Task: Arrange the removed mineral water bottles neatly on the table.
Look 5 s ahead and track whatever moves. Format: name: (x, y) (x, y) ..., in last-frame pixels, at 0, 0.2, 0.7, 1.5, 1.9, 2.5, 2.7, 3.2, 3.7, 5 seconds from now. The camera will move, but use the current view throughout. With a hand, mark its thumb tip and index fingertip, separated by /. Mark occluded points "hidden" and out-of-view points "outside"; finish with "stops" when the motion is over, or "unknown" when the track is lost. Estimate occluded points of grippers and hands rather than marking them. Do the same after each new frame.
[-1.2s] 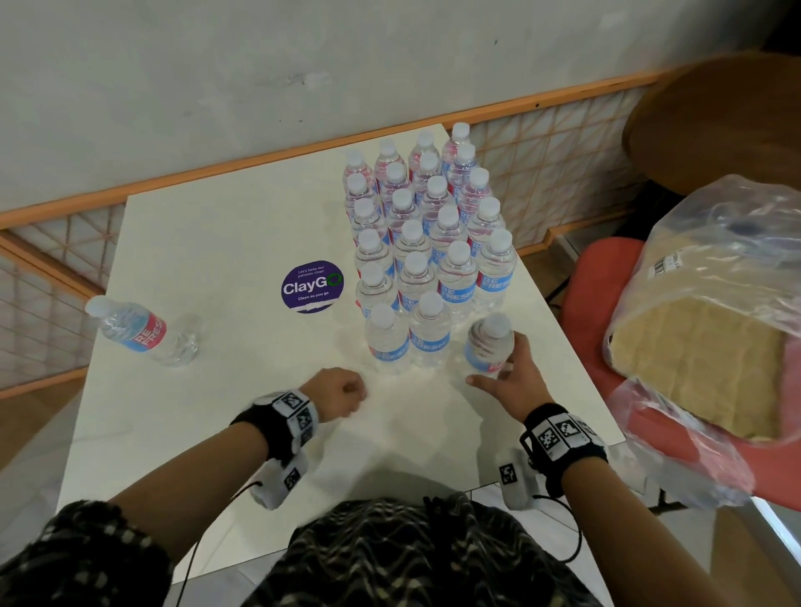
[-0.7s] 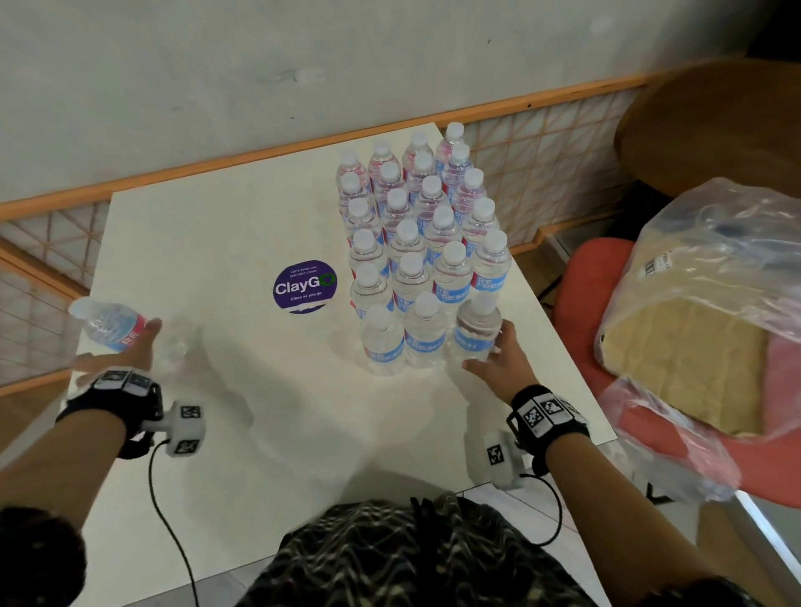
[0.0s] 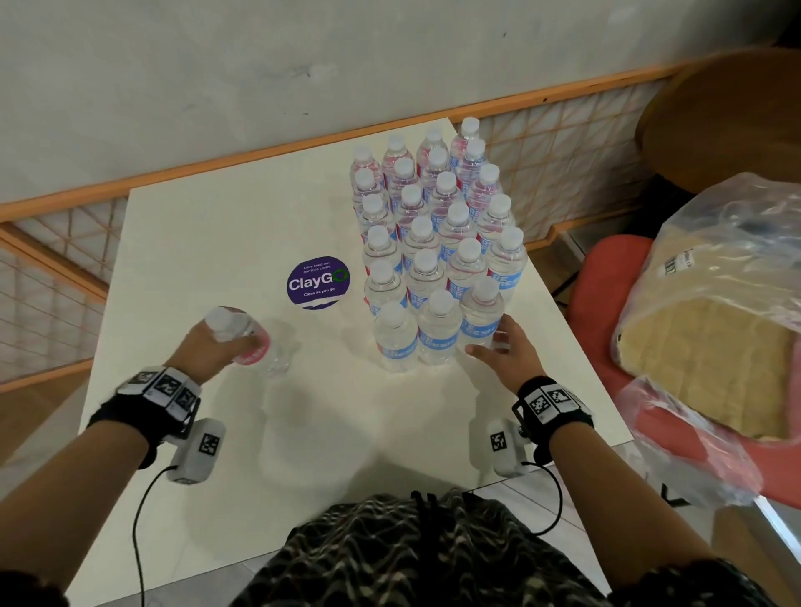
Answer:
clear water bottle with blue and red label: (247, 339) (289, 349) (303, 353) (500, 384) (524, 351) (523, 323) (520, 322) (519, 311) (517, 304) hidden
left hand: (265, 342)/(264, 329) (302, 360)/(298, 333) (321, 364)/(314, 336) (487, 403)/(485, 368) (413, 390)/(399, 399) (404, 371)/(380, 365) (404, 370)/(380, 366) (402, 370)/(381, 367) (402, 370)/(381, 368) (452, 310)/(449, 283)
right hand: (467, 345)/(488, 315) (471, 347)/(490, 316) (468, 348)/(494, 316) (496, 416)/(495, 377) (498, 380)/(522, 355) (489, 348)/(531, 325) (500, 359)/(522, 330) (506, 347)/(527, 317) (507, 340)/(530, 312) (479, 293)/(484, 265)

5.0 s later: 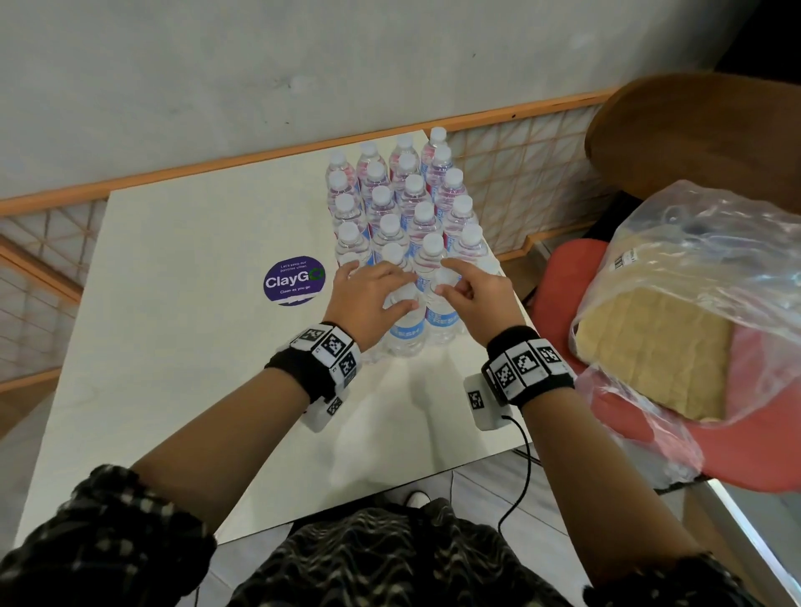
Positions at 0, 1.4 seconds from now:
left hand: (416, 298)/(414, 275) (434, 288)/(435, 279)
right hand: (441, 283)/(446, 258) (490, 277)/(496, 250)

